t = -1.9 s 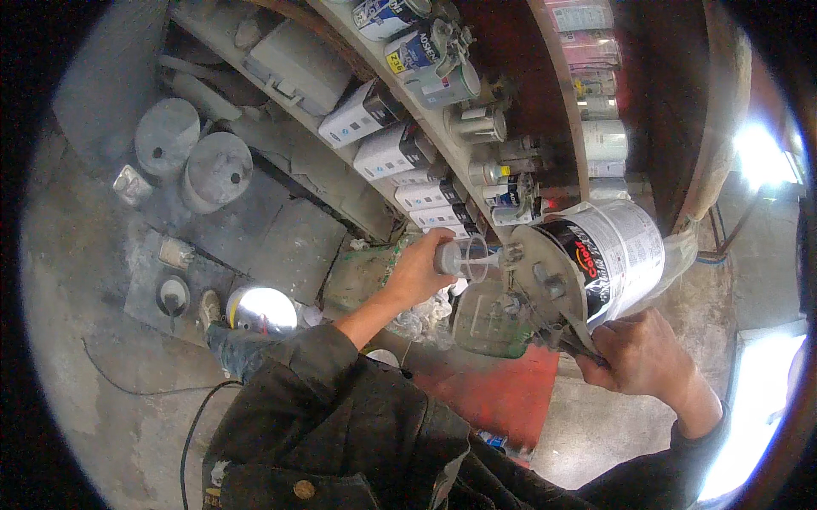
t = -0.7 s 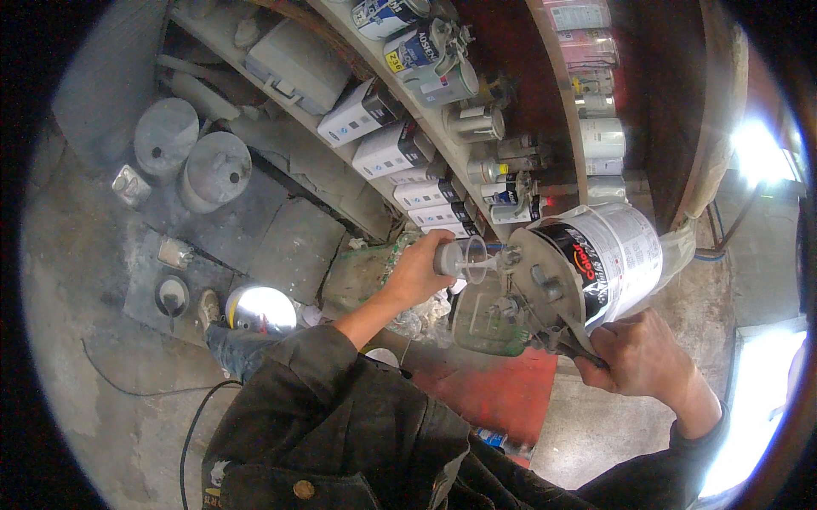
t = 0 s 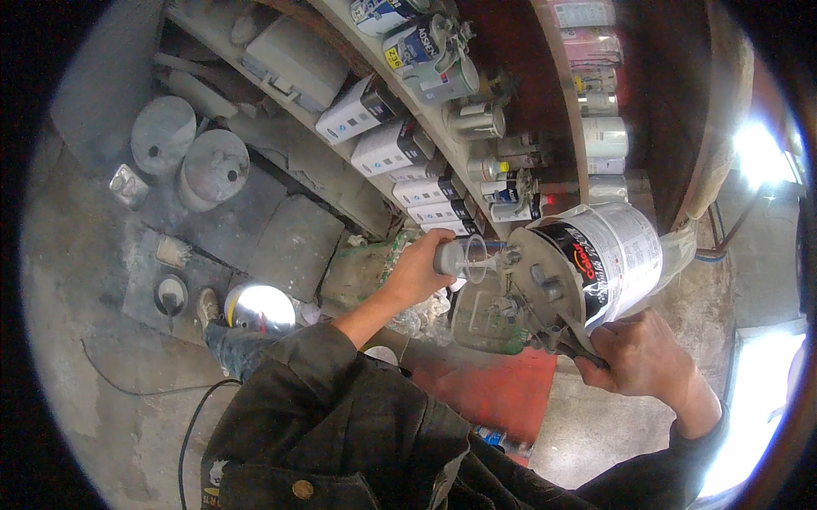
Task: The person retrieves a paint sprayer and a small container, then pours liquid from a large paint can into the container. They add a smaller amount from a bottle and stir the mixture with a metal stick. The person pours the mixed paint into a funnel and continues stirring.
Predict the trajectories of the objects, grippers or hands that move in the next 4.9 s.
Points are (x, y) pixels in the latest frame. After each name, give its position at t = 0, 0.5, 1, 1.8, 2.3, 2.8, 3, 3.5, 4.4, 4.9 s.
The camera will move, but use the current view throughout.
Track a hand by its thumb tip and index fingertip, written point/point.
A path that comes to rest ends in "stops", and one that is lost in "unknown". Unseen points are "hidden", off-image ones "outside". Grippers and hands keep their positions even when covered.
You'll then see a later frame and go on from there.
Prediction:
large paint can with mixing lid: (586, 270) (583, 275) (575, 277) (510, 323) (510, 336) (485, 344) (494, 346) (512, 347) (460, 331) (501, 270)
small clear plastic mixing cup: (461, 259) (462, 262) (460, 266) (434, 301) (441, 307) (433, 305) (434, 305) (448, 313) (473, 265) (481, 215)
left hand: (452, 279)/(449, 235) (453, 282)/(451, 239) (451, 287)/(451, 244) (418, 321)/(429, 283) (424, 324)/(433, 289) (411, 325)/(420, 288) (411, 324)/(422, 289) (429, 333)/(444, 296) (446, 284)/(457, 246) (452, 231)/(454, 188)
right hand: (581, 366)/(611, 353) (581, 366)/(610, 357) (578, 365)/(605, 355) (558, 365)/(576, 362) (568, 359)/(575, 361) (576, 345)/(570, 362) (576, 347)/(569, 362) (585, 341)/(585, 362) (558, 363)/(539, 373) (541, 298)/(534, 304)

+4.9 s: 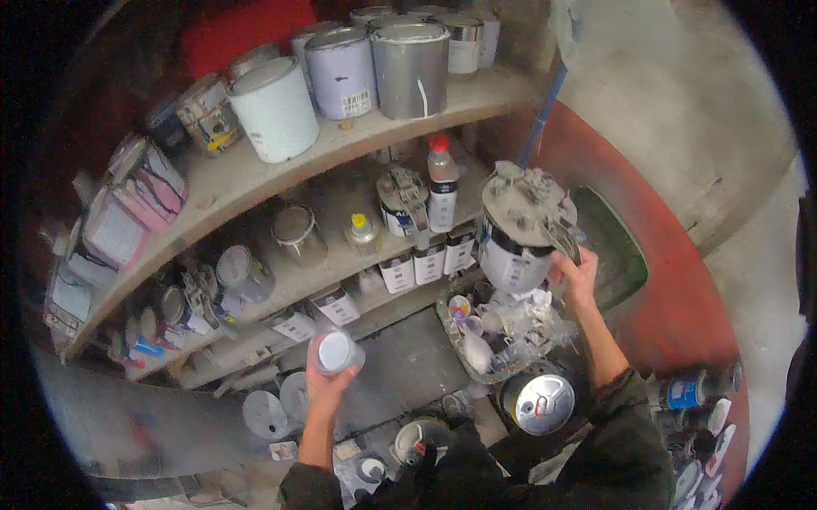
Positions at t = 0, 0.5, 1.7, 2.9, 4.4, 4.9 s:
large paint can with mixing lid: (522, 232) (482, 175) (481, 164) stops
small clear plastic mixing cup: (337, 352) (308, 335) (283, 281) stops
rectangular metal tin with black and white label: (442, 194) (442, 194) (476, 199) (344, 464) (342, 452) (374, 472)
red screw cap: (439, 144) (439, 144) (488, 157) (292, 463) (287, 453) outside
left hand: (355, 369)/(326, 334) (327, 343)/(300, 326) (301, 359)/(286, 351) (336, 476)/(307, 445) (290, 470)/(258, 443) outside/(322, 503)
right hand: (554, 252)/(556, 266) (499, 183)/(501, 189) (462, 218)/(491, 203) (374, 472)/(358, 425) (365, 465)/(339, 420) (408, 473)/(365, 450)

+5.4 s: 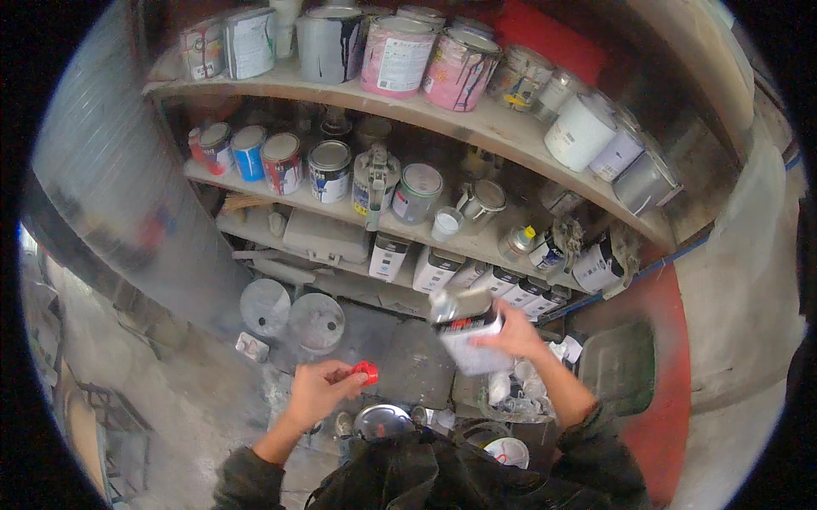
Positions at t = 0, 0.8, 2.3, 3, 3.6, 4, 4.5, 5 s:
rectangular metal tin with black and white label: (471, 331) (508, 234) (509, 239) (478, 354) (470, 371) (469, 375) (470, 411) (571, 318)
red screw cap: (365, 374) (338, 396) (340, 395) (414, 343) (429, 355) (428, 359) (449, 407) (599, 288)
left hand: (363, 378)/(358, 379) (343, 401)/(344, 400) (342, 400)/(343, 398) (409, 343)/(405, 344) (421, 353)/(415, 352) (414, 358)/(411, 355) (406, 404)/(422, 399) (424, 362)/(436, 331)
right hand: (471, 342)/(481, 305) (499, 242)/(515, 216) (498, 239)/(519, 223) (481, 380)/(496, 335) (478, 393)/(494, 354) (477, 395)/(490, 355) (477, 428)/(472, 385) (570, 321)/(590, 316)

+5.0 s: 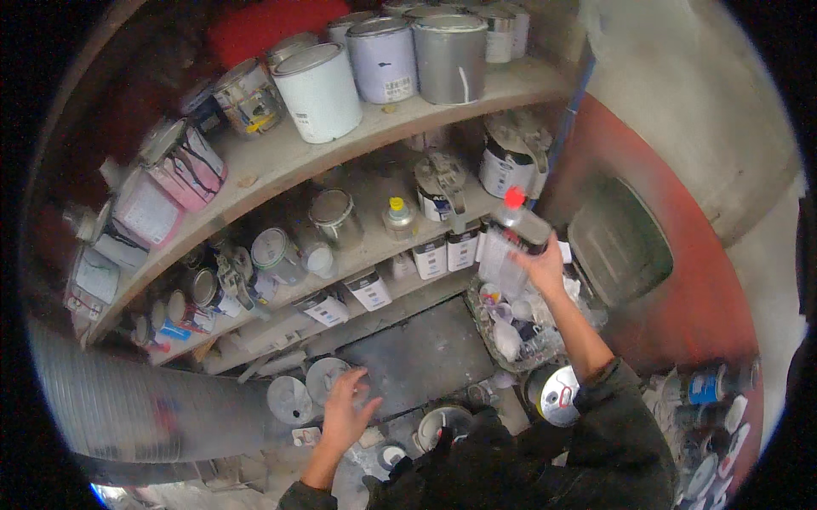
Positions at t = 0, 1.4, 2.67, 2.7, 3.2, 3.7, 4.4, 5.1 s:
small clear plastic mixing cup: (319, 260) (316, 256) outside outside outside outside outside hidden
rectangular metal tin with black and white label: (513, 245) (476, 165) hidden hidden hidden hidden hidden hidden
red screw cap: (514, 198) (465, 116) hidden hidden hidden hidden hidden hidden
left hand: (376, 401)/(363, 372) (324, 250)/(307, 240) outside outside outside outside outside outside
right hand: (507, 255)/(530, 229) (524, 485)/(540, 476) outside outside outside outside outside unknown

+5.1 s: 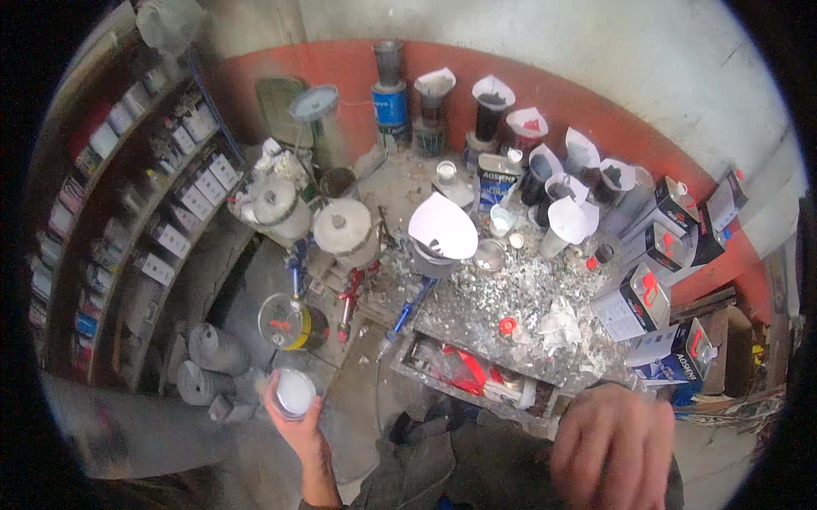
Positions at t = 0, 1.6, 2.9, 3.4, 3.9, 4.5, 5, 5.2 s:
small clear plastic mixing cup: (294, 393) (349, 330) (556, 316) (561, 316) (562, 307) (565, 300) stops
slotted metal stirring stick: hidden (486, 125) (679, 243) (669, 266) (656, 269) (661, 268) (670, 261) (661, 265)
left hand: (322, 392)/(278, 367) (373, 350)/(340, 305) (565, 340)/(556, 289) (568, 338)/(561, 289) (571, 332)/(565, 285) (573, 326)/(566, 278) stops
right hand: (645, 506)/outside (583, 125)/(579, 137) (633, 276)/(635, 269) (627, 283)/(627, 280) (610, 292)/(611, 294) (610, 290)/(615, 287) (621, 282)/(625, 275) (610, 291)/(613, 283)

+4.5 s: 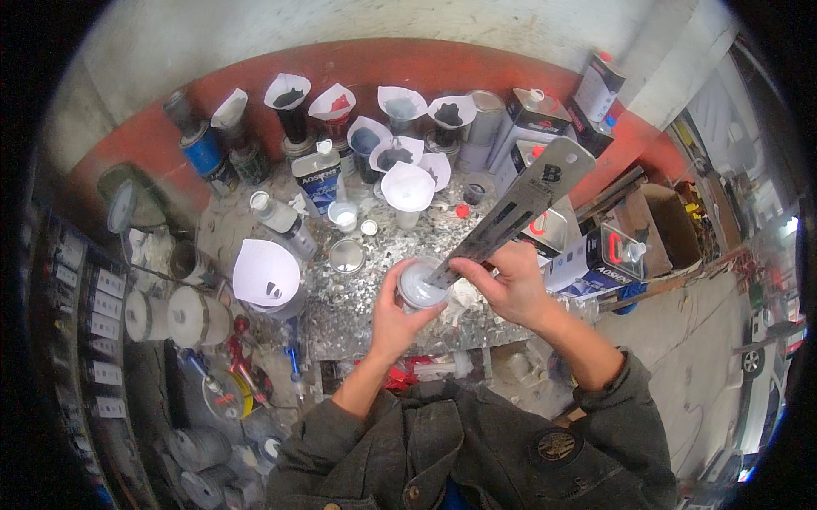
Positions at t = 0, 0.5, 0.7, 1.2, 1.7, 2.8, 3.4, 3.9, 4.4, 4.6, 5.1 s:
slotted metal stirring stick: (513, 212) (519, 201) (510, 209) (513, 201) (527, 197) (522, 207) (528, 208) (515, 217) (518, 212) (524, 213) (519, 222)
right hand: (454, 267)/(460, 258) (461, 255)/(465, 243) (452, 270)/(454, 258) (456, 259)/(459, 248) (464, 248)/(470, 240) (459, 257)/(461, 248) (456, 261)/(459, 251) (455, 272)/(457, 264) (459, 267)/(462, 258) (459, 265)/(460, 254) (456, 276)/(458, 266)

